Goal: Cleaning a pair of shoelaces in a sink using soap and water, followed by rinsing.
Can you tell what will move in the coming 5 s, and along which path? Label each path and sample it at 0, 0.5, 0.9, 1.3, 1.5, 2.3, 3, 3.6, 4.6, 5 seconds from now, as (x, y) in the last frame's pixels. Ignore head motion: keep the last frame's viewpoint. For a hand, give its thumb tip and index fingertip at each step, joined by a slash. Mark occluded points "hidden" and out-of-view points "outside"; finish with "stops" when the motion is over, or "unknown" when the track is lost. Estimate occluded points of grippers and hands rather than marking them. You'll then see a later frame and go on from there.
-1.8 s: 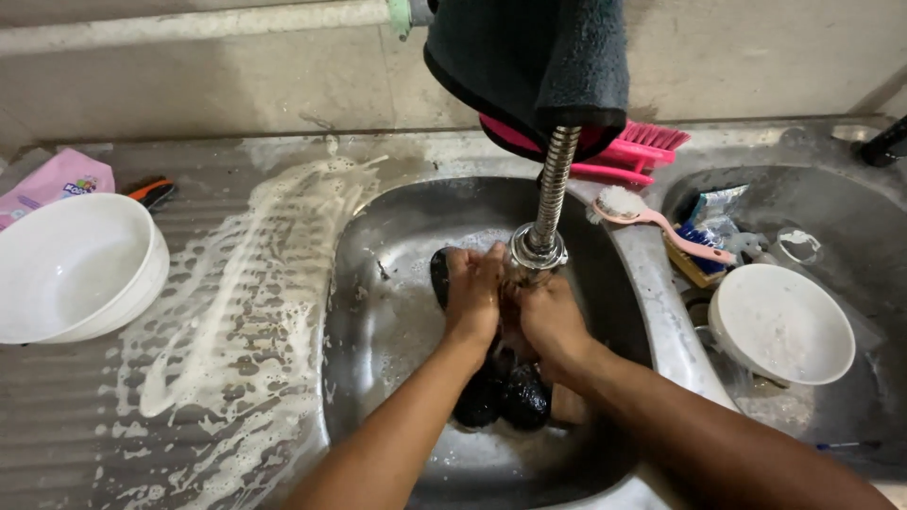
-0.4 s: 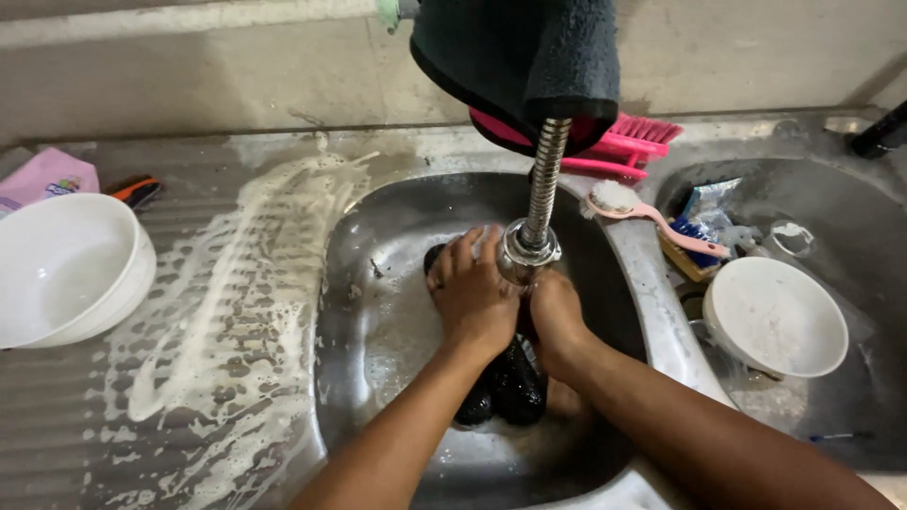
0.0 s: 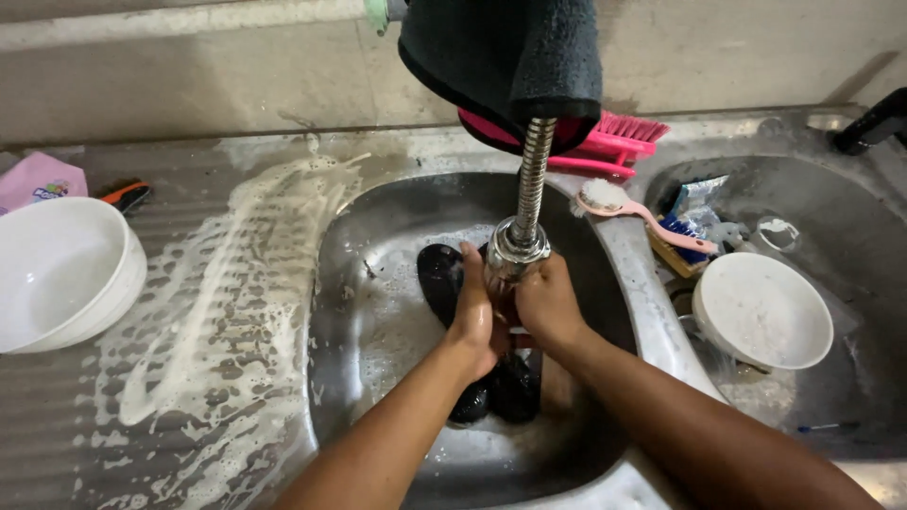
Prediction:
left hand: (466, 233)/(508, 259) (493, 253)/(511, 273) (499, 260)/(512, 267) (507, 278)/(491, 248) (488, 238)/(511, 242) (501, 252)/(520, 285) (487, 242)/(505, 247) (474, 232)/(509, 244) (515, 277)/(502, 248) (490, 244)/(493, 235)
right hand: (515, 273)/(501, 293) (537, 270)/(520, 238) (515, 264)/(503, 273) (513, 270)/(501, 277) (512, 278)/(493, 284) (532, 264)/(513, 248) (516, 272)/(500, 287) (549, 234)/(534, 229) (521, 247)/(497, 260) (514, 260)/(501, 273)

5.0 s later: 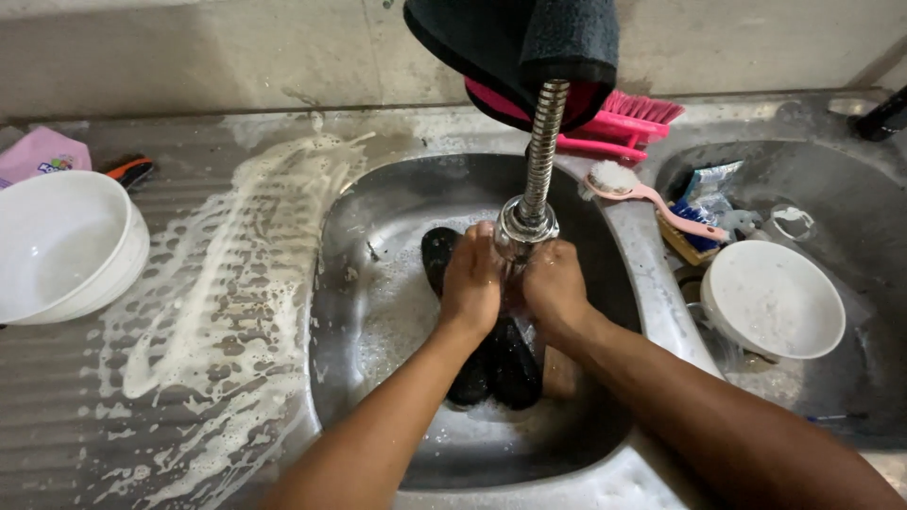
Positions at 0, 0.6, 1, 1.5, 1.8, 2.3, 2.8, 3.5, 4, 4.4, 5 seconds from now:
bunch of brown shoelaces: (512, 283) (501, 292) (528, 296) (517, 292) (511, 289) (512, 294) (523, 317) (525, 293) (510, 298) (517, 298) (516, 288)
left hand: (496, 228)/(499, 220) (486, 214)/(507, 234) (503, 249)/(520, 278) (540, 254)/(513, 228) (491, 231)/(491, 227) (474, 201)/(505, 235) (515, 253)/(526, 271) (521, 274)/(508, 237) (479, 213)/(514, 238) (514, 231)/(532, 252) (520, 232)/(522, 241)
right hand: (520, 247)/(507, 259) (518, 266)/(496, 240) (544, 261)/(524, 231) (512, 244)/(493, 255) (513, 252)/(498, 271) (545, 238)/(531, 244) (545, 261)/(526, 224) (510, 248)/(495, 272) (532, 258)/(517, 259) (548, 223)/(544, 207) (526, 223)/(490, 247)

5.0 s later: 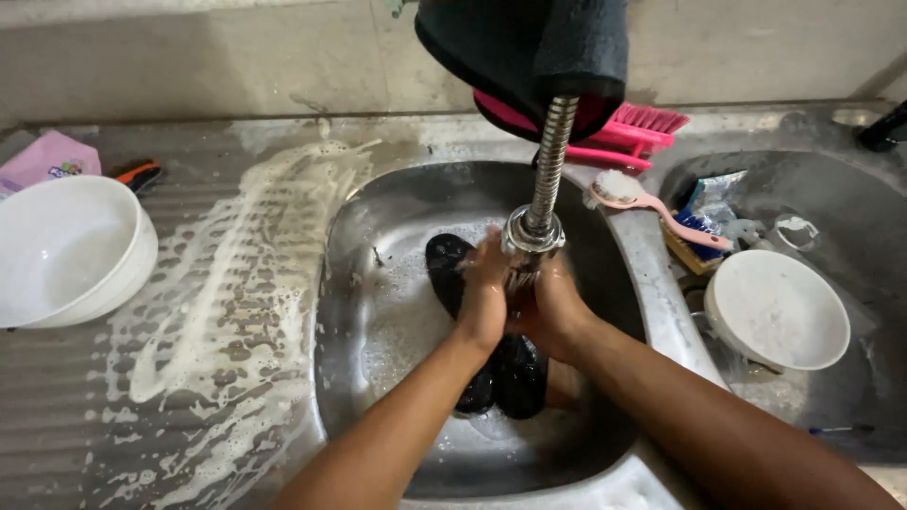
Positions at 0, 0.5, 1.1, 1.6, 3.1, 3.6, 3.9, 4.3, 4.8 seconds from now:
left hand: (524, 238)/(526, 246) (488, 236)/(509, 257) (485, 223)/(534, 238) (516, 254)/(530, 288) (527, 257)/(520, 238) (529, 270)/(549, 267) (523, 264)/(530, 249) (524, 267)/(536, 259) (511, 250)/(494, 251)
right hand: (530, 229)/(493, 252) (513, 264)/(511, 276) (557, 210)/(524, 233) (551, 244)/(529, 239) (537, 236)/(498, 244) (570, 218)/(519, 216) (587, 213)/(532, 218) (578, 207)/(527, 220) (488, 241)/(466, 269)

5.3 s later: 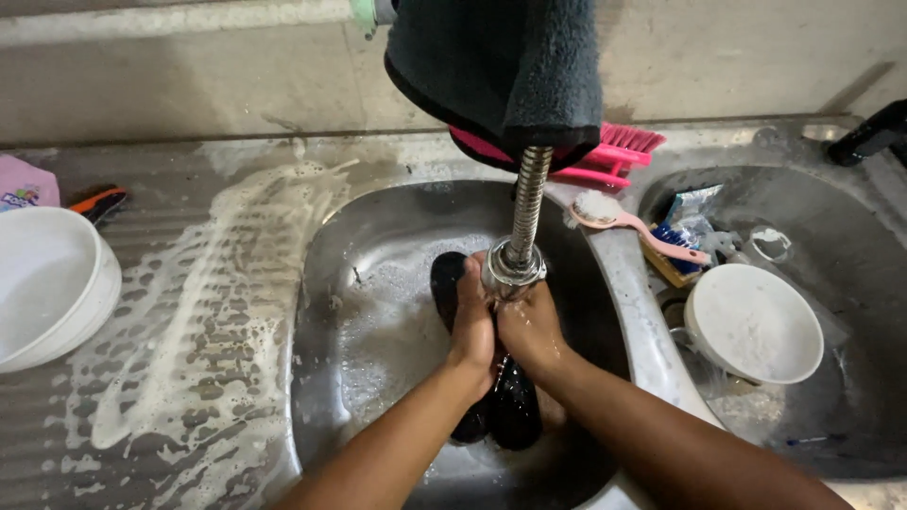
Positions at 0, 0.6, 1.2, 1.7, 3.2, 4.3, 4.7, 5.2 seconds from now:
bunch of brown shoelaces: (496, 312) (506, 327) (505, 318) (497, 315) hidden (501, 304) (517, 317) (448, 297)
left hand: (481, 253)/(492, 267) (493, 264)/(506, 267) (482, 242)/(523, 252) (452, 250)/(518, 256) (490, 264)/(477, 248) (473, 251)/(519, 259) (506, 273)/(520, 276) (411, 221)/(451, 282)
right hand: (492, 278)/(470, 268) (500, 281)/(483, 274) (509, 279)/(485, 291) (506, 286)/(482, 271) (496, 279)/(472, 284) (535, 268)/(537, 218) (601, 227)/(599, 221) (518, 319)/(520, 310)

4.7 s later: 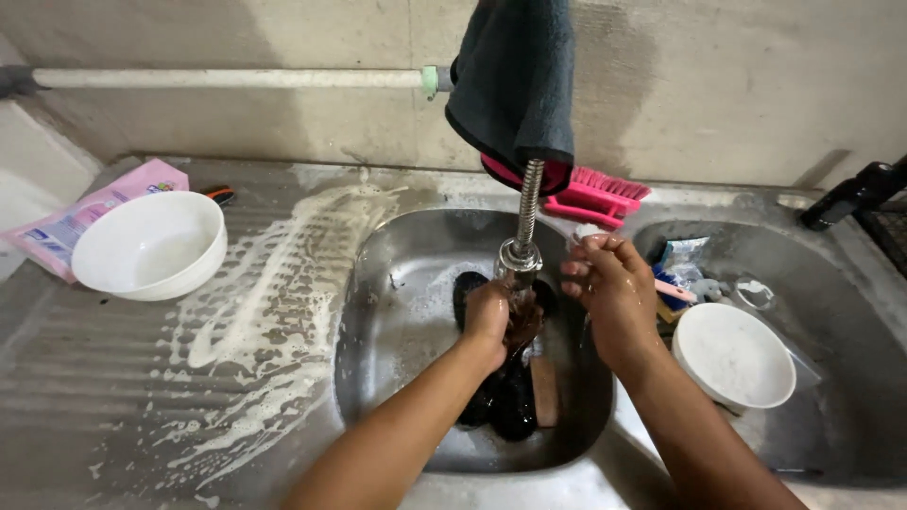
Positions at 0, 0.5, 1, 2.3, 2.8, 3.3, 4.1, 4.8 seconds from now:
bunch of brown shoelaces: (522, 320) (468, 292) (414, 275) (422, 270) (411, 264) hidden hidden hidden
left hand: (516, 282)/(527, 287) (446, 228)/(471, 281) (411, 248)/(430, 233) (384, 231)/(389, 247) (367, 223)/(391, 246) (369, 224)/(418, 257) (422, 253)/(438, 297) (353, 235)/(332, 214)
right hand: (590, 242)/(589, 239) (520, 297)/(522, 291) (454, 242)/(411, 269) (432, 183)/(422, 251) (424, 220)/(405, 276) (376, 269)/(375, 228) (419, 247)/(401, 241) (383, 250)/(361, 288)

